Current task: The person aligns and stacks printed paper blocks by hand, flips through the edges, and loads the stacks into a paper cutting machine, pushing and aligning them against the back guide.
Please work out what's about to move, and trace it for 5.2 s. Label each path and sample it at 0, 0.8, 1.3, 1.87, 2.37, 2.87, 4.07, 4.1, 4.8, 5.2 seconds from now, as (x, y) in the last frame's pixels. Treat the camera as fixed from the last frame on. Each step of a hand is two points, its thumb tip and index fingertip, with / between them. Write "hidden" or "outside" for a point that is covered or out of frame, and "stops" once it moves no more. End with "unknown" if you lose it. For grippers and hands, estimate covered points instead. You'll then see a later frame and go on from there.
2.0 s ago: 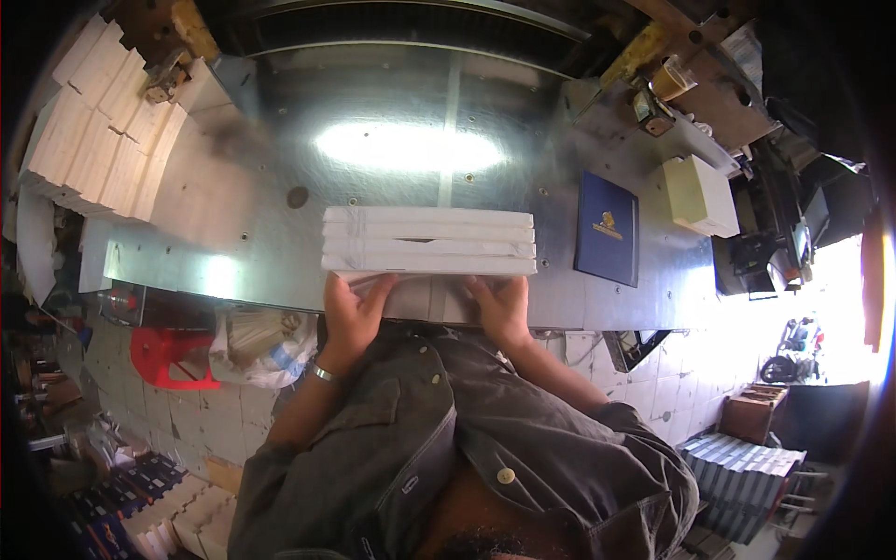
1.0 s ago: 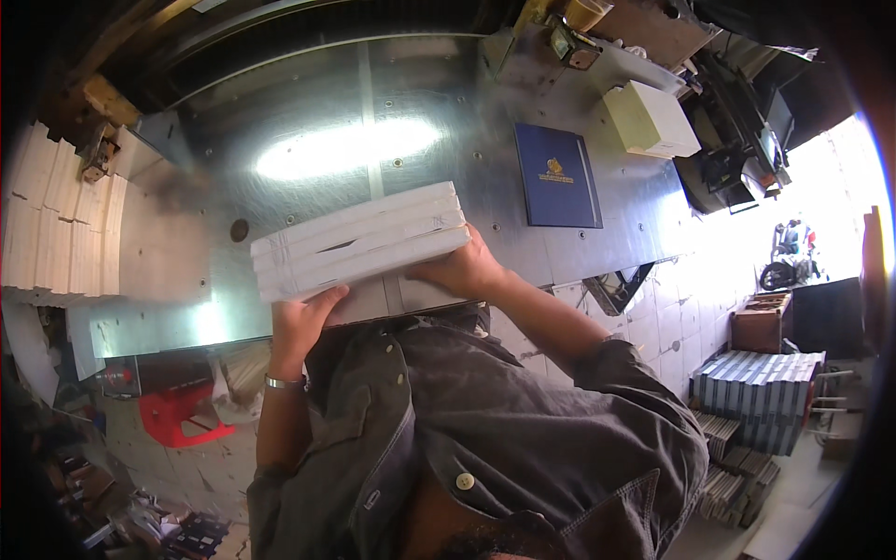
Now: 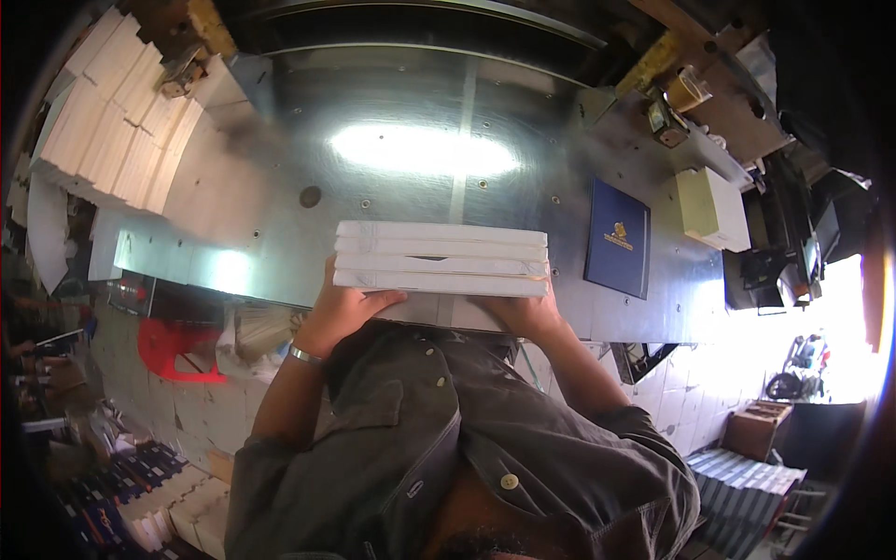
stack of white paper blocks: (441, 262) (426, 214) (370, 121) (326, 42) (327, 31) (331, 28) (317, 35) stops
left hand: (404, 294)/(398, 268) (391, 265)/(364, 219) (352, 132)/(309, 104) (348, 41)/(320, 60) (347, 21)/(317, 47) (347, 18)/(319, 40) (343, 31)/(326, 36) (342, 32)/(325, 38) (345, 35)/(330, 41) (342, 36)/(330, 43)
right hand: (479, 297)/(484, 268) (494, 276)/(502, 241) (462, 147)/(462, 153) (390, 36)/(396, 51) (393, 21)/(393, 32) (402, 17)/(398, 32) (357, 45)/(380, 31) (357, 45)/(380, 32) (369, 48)/(387, 34) (367, 68)/(404, 35)

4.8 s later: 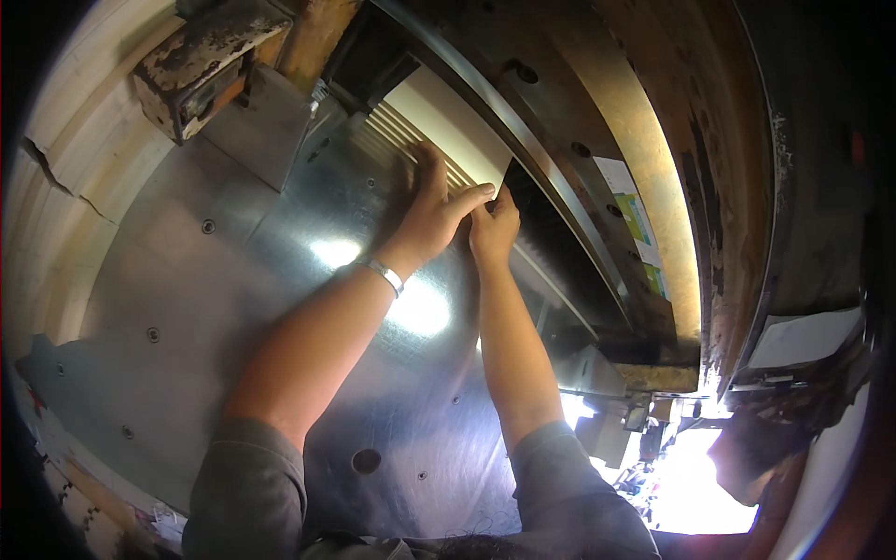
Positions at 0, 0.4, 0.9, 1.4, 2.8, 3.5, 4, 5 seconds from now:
stack of white paper blocks: (624, 440) (624, 440) (624, 440) (624, 440) (615, 435) (600, 510) (509, 547) (504, 539)
left hand: (480, 186)/(434, 141) (472, 179)/(429, 141) (413, 131)/(425, 123) (439, 163)/(402, 106) (428, 408)/(424, 364) (484, 475)/(475, 406) (451, 537)/(458, 496) (436, 517)/(432, 478)
right hand: (466, 190)/(489, 176) (456, 233)/(513, 208) (398, 424)/(455, 368) (403, 507)/(441, 472) (605, 439)/(589, 441) (588, 517)/(607, 492) (521, 546)/(538, 525) (497, 556)/(513, 556)

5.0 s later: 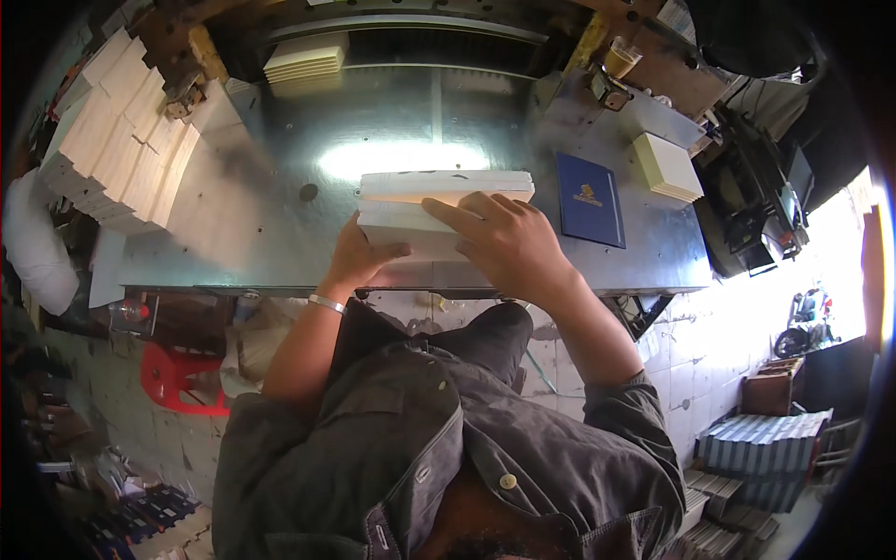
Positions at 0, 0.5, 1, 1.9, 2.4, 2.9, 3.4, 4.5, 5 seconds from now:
left hand: (411, 251)/(392, 215) (416, 250)/(400, 206) (411, 234)/(402, 214) (414, 225)/(392, 182) (407, 227)/(393, 198) (401, 232)/(389, 212) (399, 238)/(393, 221) (405, 258)/(401, 239) (387, 255)/(381, 238)
right hand: (465, 247)/(433, 202) (419, 240)/(387, 194) (555, 116)/(534, 47) (487, 207)/(467, 151) (474, 226)/(498, 186) (473, 236)/(497, 205) (472, 248)/(508, 189) (479, 259)/(500, 214) (486, 263)/(499, 227)

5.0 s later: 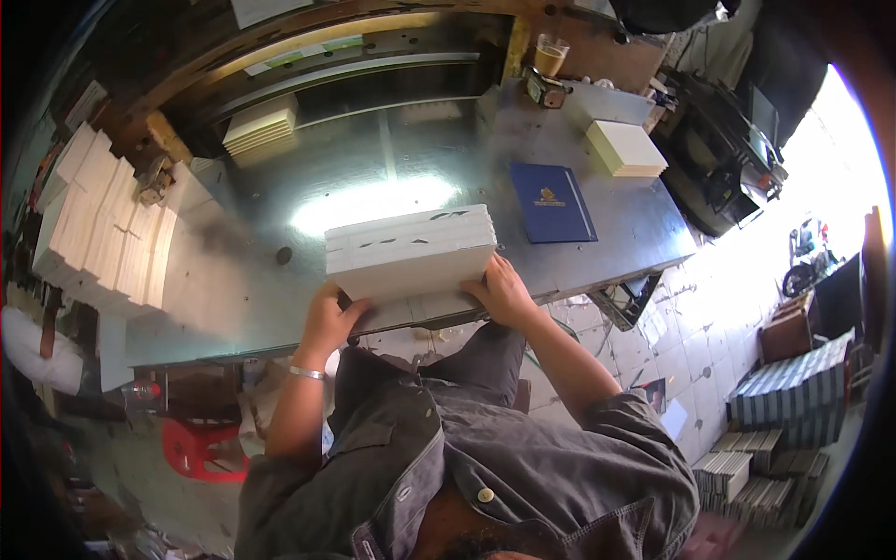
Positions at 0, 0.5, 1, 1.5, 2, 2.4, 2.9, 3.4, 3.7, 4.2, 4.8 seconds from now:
stack of white paper blocks: (410, 252) (423, 253) (430, 248) (416, 200) (376, 125) (354, 104) (342, 102) stops
left hand: (369, 300)/(361, 285) (377, 302)/(371, 290) (380, 299)/(371, 285) (365, 248)/(356, 224) (346, 139)/(327, 145) (326, 115)/(306, 133) (345, 97)/(331, 124) (361, 91)/(320, 116) (361, 91)/(324, 115) (350, 90)/(324, 116) (351, 90)/(327, 115)
right hand: (465, 288)/(470, 250) (472, 287)/(477, 263) (475, 284)/(483, 265) (469, 237)/(471, 218) (424, 127)/(429, 138) (400, 99)/(407, 109) (382, 93)/(388, 100) (388, 81)/(393, 92) stops

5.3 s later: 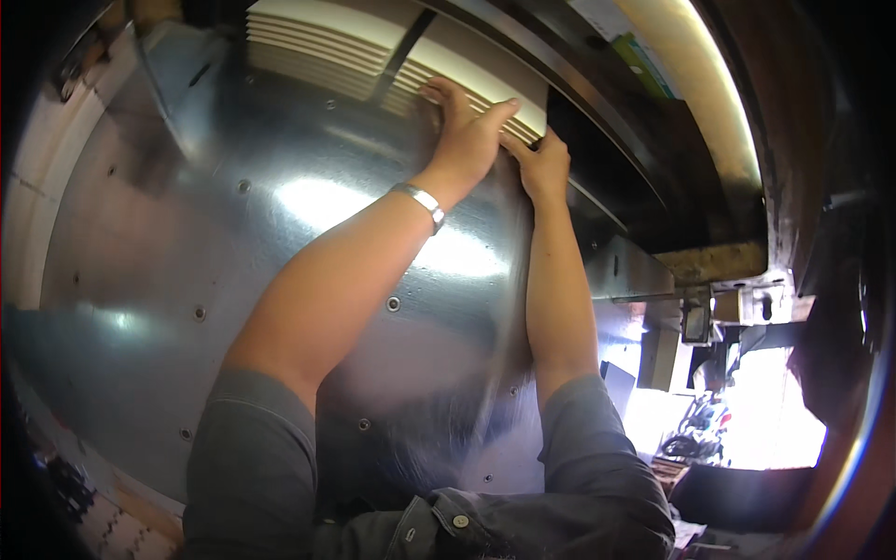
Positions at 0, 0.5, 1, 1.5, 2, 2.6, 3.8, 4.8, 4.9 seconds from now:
stack of white paper blocks: (473, 78) (472, 85) (469, 88) (474, 88) (477, 86) (478, 105) (475, 93) stops
left hand: (515, 96)/(437, 80) (495, 96)/(430, 89) (473, 85)/(462, 87) (480, 92)/(468, 102) (487, 96)/(467, 107) (495, 104)/(478, 107) (424, 318)/(420, 253) (425, 328)/(435, 265) (423, 325)/(432, 263)
right hand: (501, 136)/(522, 124) (498, 127)/(520, 120) (482, 118)/(512, 118) (478, 118)/(509, 118) (482, 117)/(513, 115) (441, 291)/(496, 215) (595, 398)/(613, 359) (658, 358)/(654, 372) (657, 363)/(658, 374)

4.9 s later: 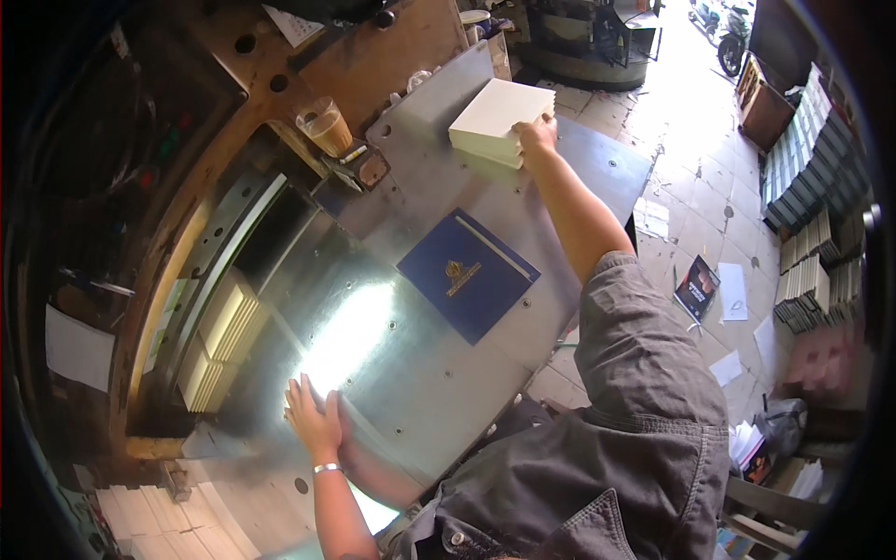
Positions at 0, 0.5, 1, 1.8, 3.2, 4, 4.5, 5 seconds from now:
stack of white paper blocks with black marks: (501, 122) (603, 202) (608, 219) (401, 378) (383, 452) (384, 464) (362, 470) (366, 441)
left hand: (333, 395)/(301, 378) (329, 390)/(297, 374) (330, 392)/(304, 379) (500, 470)/(392, 442) (392, 495)/(331, 469) (402, 488)/(339, 466) (379, 473)/(342, 461) (373, 471)/(340, 457)
right hand: (514, 125)/(541, 115) (644, 218)/(640, 189) (639, 227)/(630, 227) (500, 364)/(452, 357) (437, 436)/(410, 400) (436, 466)/(428, 423) (449, 332)/(431, 268) (397, 379)/(375, 370)

